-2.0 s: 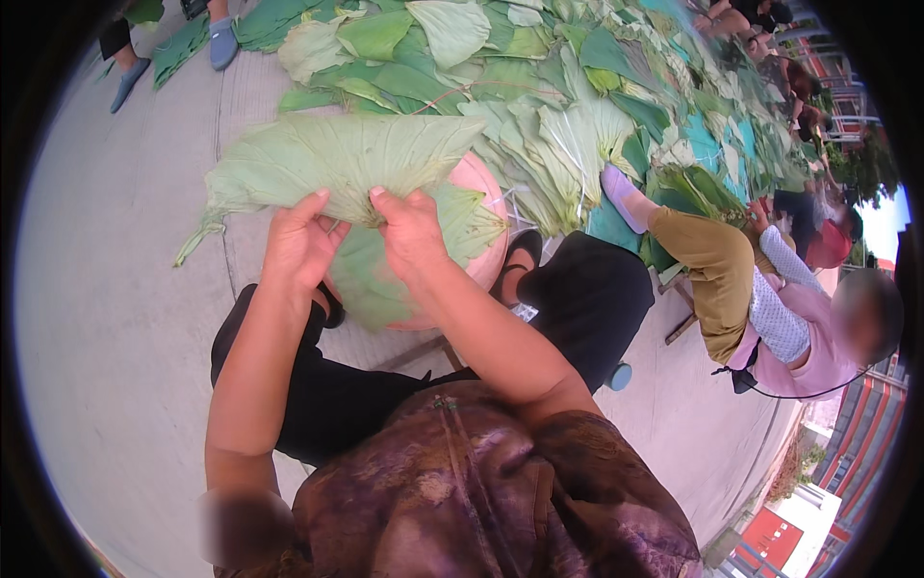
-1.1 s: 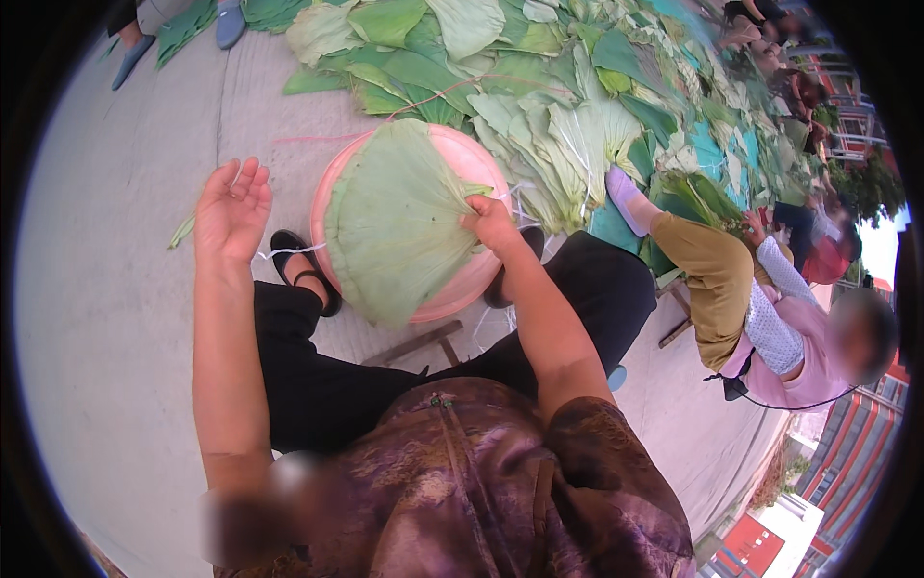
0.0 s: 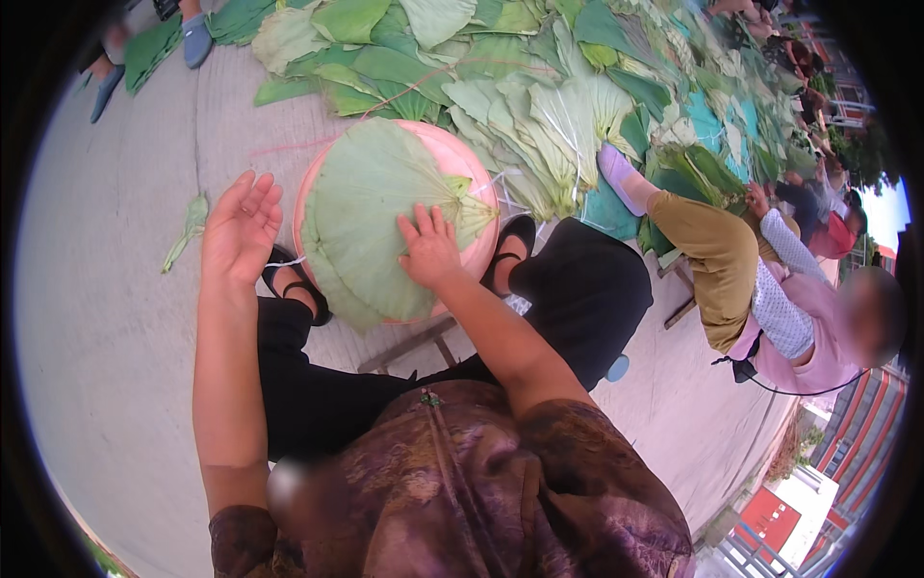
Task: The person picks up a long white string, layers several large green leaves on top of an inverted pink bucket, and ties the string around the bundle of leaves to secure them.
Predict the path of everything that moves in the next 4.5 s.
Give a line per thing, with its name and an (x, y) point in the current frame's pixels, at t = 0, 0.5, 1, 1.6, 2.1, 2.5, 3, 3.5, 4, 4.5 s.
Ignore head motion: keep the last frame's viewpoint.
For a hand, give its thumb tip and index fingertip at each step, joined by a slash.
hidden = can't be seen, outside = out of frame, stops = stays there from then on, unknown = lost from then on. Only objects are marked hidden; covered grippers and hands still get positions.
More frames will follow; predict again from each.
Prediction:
large light green leaf: hidden hidden hidden hidden hidden hidden hidden outside hidden (237, 87)
long pink string: (397, 95) (397, 95) (397, 95) (397, 95) (397, 95) (397, 95) (412, 104) (309, 42) outside hidden
left hand: (247, 175)/(256, 171) (251, 166)/(261, 158) (262, 163)/(270, 156) (273, 151)/(278, 145) (288, 143)/(293, 143) (294, 138)/(300, 141) (295, 140)/(301, 136) (307, 136)/(311, 131) (348, 102)/(357, 91) (223, 139)/(268, 99)
right hand: (405, 253)/(406, 213) (430, 265)/(415, 230) (418, 123)/(414, 115) (415, 117)/(423, 106) (403, 118)/(408, 78) (409, 103)/(405, 80) (418, 87)/(416, 81) (463, 5)/outside outside (313, 81)/(309, 60)

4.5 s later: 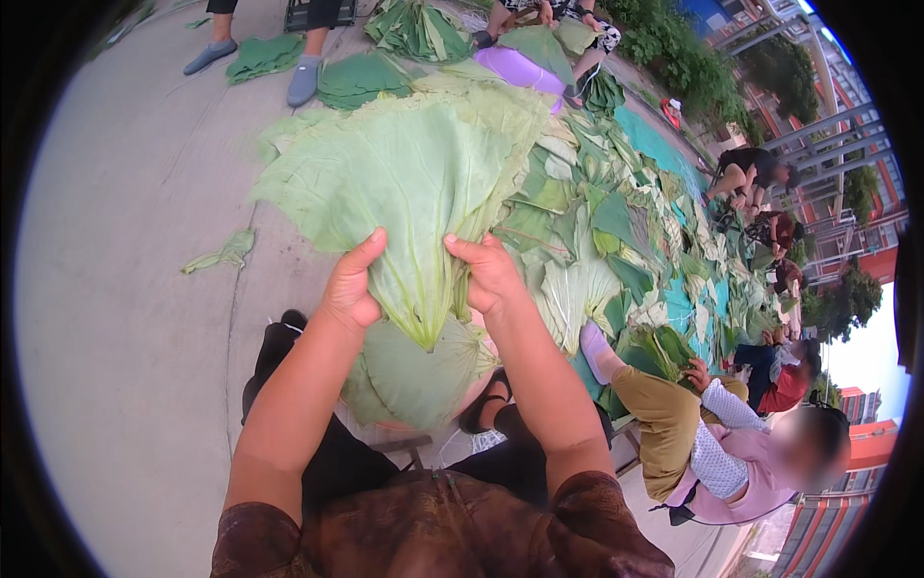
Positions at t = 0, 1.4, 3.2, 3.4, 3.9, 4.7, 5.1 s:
large light green leaf: (397, 195) (375, 311) (425, 300) (408, 353) (404, 350) (400, 364) (400, 364)
yellow-green leaf with brown streaks: hidden hidden (255, 237) (208, 235) (233, 238) (281, 226) (330, 237)
left hand: (382, 232)/(410, 218) (343, 291)/(368, 273) (275, 274)/(267, 242) (249, 269)/(235, 238) (266, 260)/(255, 235) (310, 270)/(304, 244) (355, 295)/(352, 260)
right hand: (452, 228)/(447, 206) (408, 323)/(424, 315) (480, 311)/(480, 300) (460, 339)/(460, 328) (455, 324)/(450, 315) (427, 363)/(430, 340) (407, 330)/(412, 321)

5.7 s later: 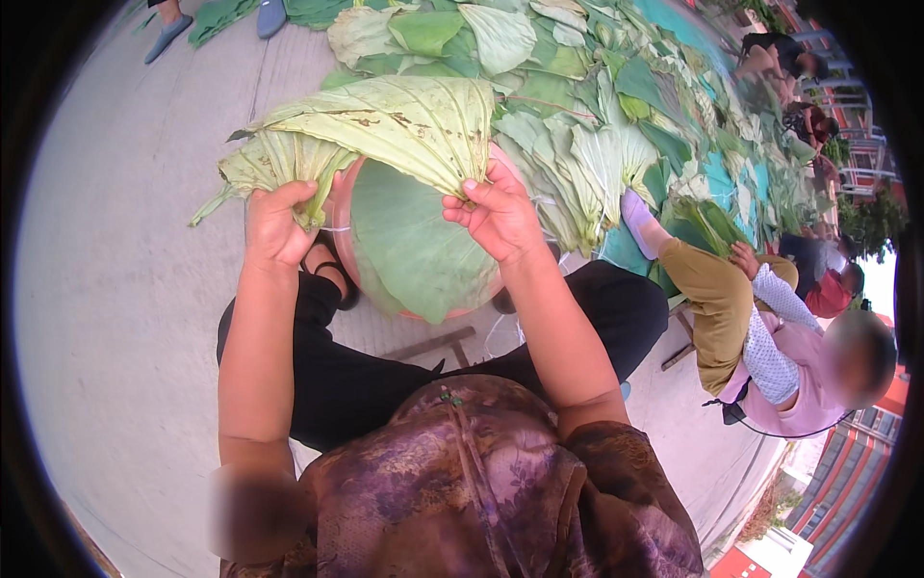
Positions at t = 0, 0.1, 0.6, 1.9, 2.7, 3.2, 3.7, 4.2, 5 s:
yellow-green leaf with brown streaks: (404, 127) (403, 129) (419, 217) (447, 283) (447, 283) (447, 283) hidden hidden hidden
wrinkled pale green leaf: (282, 163) (237, 163) (221, 147) (393, 120) (422, 203) (418, 204) (442, 142) stops
fan-shaped green leaf: hidden hidden hidden hidden (243, 158) (302, 134) (332, 125) (382, 139) (398, 226)
speckled pale green leaf: hidden hidden hidden (324, 140) (188, 192) (222, 163) (239, 148) (304, 145) (214, 163)
left hand: (311, 179)/(306, 136) (279, 175)/(270, 139) (250, 170)/(237, 145) (379, 199)/(385, 176) (249, 169)/(237, 153) (285, 159)/(278, 144) (311, 152)/(305, 132) (349, 169)/(351, 151) (221, 162)/(219, 157)
right hand: (469, 180)/(470, 165) (492, 193)/(488, 177) (502, 235)/(501, 229) (379, 173)/(406, 170) (465, 239)/(465, 223) (484, 186)/(483, 172) (422, 215)/(426, 195) (378, 181)/(391, 189) (485, 218)/(480, 208)

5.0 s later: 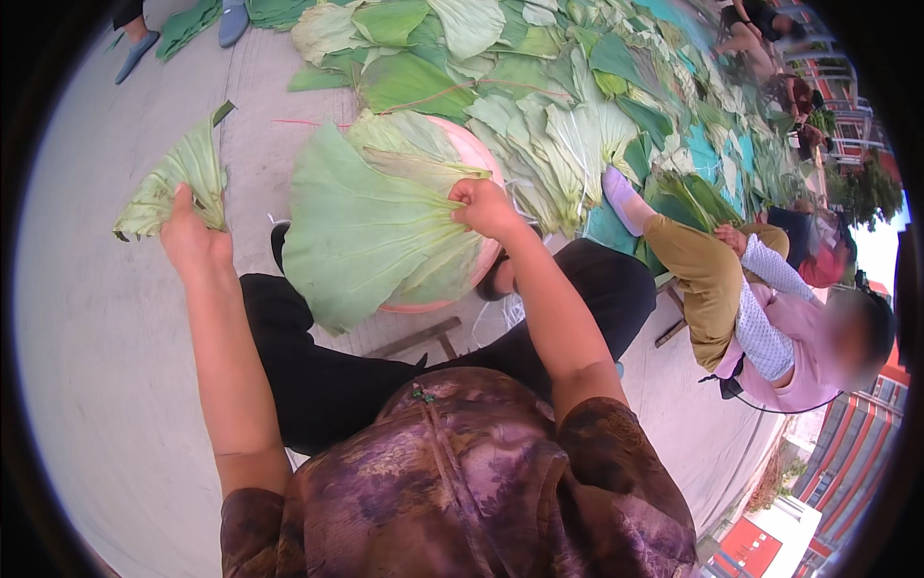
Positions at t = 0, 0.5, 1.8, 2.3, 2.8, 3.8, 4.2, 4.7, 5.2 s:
fan-shaped green leaf: (368, 224) (385, 209) (383, 229) (383, 229) (383, 229) hidden hidden hidden hidden
speckled pale green leaf: (180, 181) (221, 155) (407, 206) (408, 206) (406, 207) (399, 199) stops
long white string: (289, 224) (289, 224) hidden hidden hidden (290, 226) (287, 207) (256, 214) (407, 204)
left hand: (183, 181)/(182, 176) (223, 162)/(221, 153) (347, 240)/(341, 208) (342, 216)/(338, 197) (342, 213)/(336, 195) (286, 226)/(289, 235) (294, 215)/(304, 217) (283, 213)/(290, 215) (397, 204)/(392, 204)
right hand: (457, 208)/(451, 198) (478, 164)/(481, 146) (479, 209)/(476, 192) (490, 195)/(492, 189) (472, 209)/(471, 207) (431, 251)/(428, 219) (428, 252)/(422, 219) (443, 263)/(441, 227) (444, 250)/(432, 226)

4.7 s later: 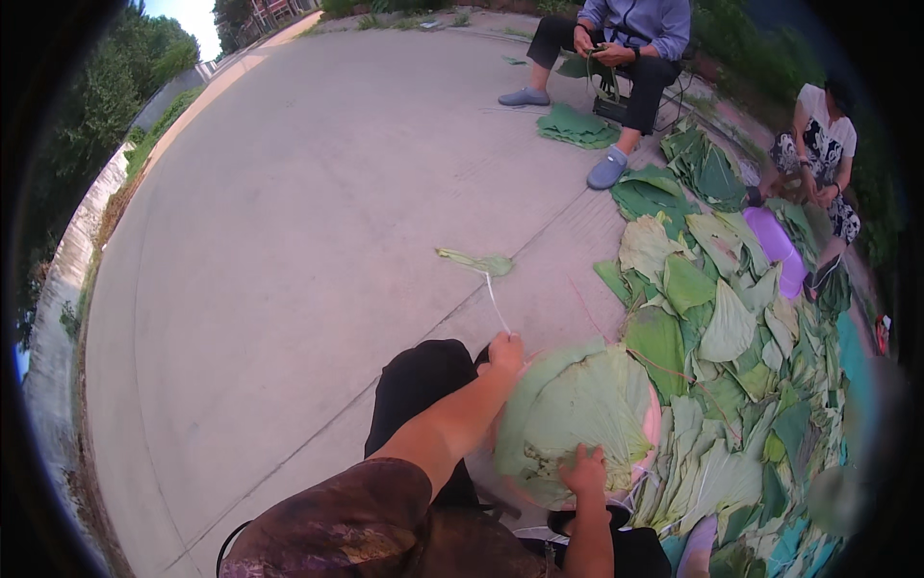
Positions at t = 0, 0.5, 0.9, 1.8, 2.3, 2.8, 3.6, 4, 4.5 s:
long white string: (500, 315) (582, 411) (578, 408) (573, 412) (581, 402) (594, 401) (592, 432) (590, 414) (587, 419)
left hand: (513, 334)/(515, 340) (578, 406)/(575, 402) (578, 411)/(574, 408) (585, 427)/(583, 422) (598, 415)/(603, 413) (608, 419)/(607, 422) (603, 426)/(604, 421) (593, 421)/(587, 420) (592, 432)/(598, 430)
right hand: (561, 465)/(583, 444) (572, 459)/(581, 438) (645, 451)/(655, 448) (591, 435)/(594, 431) (611, 422)/(613, 419) (614, 437)/(611, 435) (611, 431)/(608, 426) (616, 444)/(612, 442) (604, 431)/(605, 428)

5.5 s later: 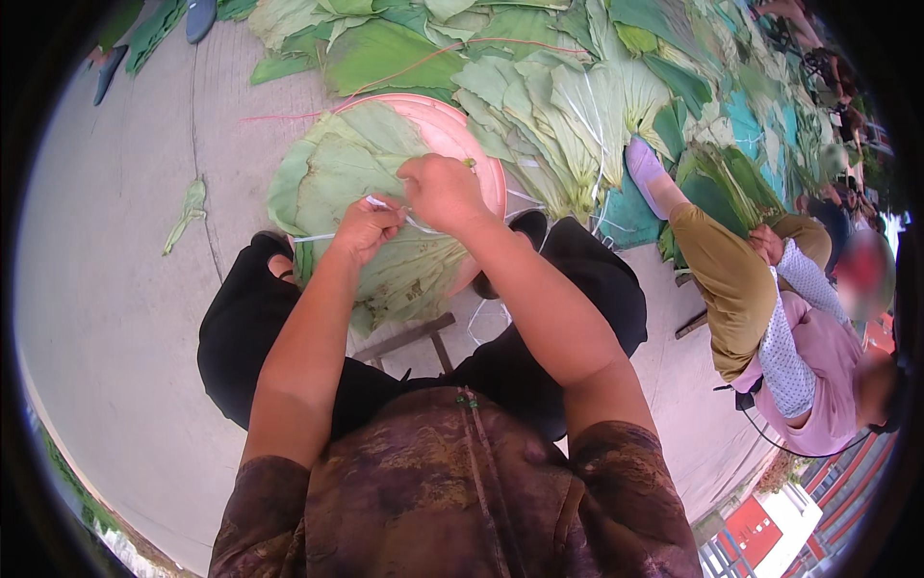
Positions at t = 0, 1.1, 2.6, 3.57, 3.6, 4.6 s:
stack of large green leaves: (368, 214) (368, 214) (368, 214) (382, 218) (385, 214) (591, 142)
long white string: (393, 212) (396, 213) (387, 211) (392, 220) (395, 217) (605, 136)
left hand: (404, 209)/(397, 205) (396, 201)/(395, 196) (377, 221)/(363, 204) (351, 273)/(325, 224) (351, 272)/(326, 223) (320, 259)/(297, 234)
right hand: (417, 188)/(412, 186) (408, 195)/(406, 188) (442, 183)/(439, 177) (430, 228)/(432, 216) (430, 230)/(431, 215) (635, 192)/(631, 198)

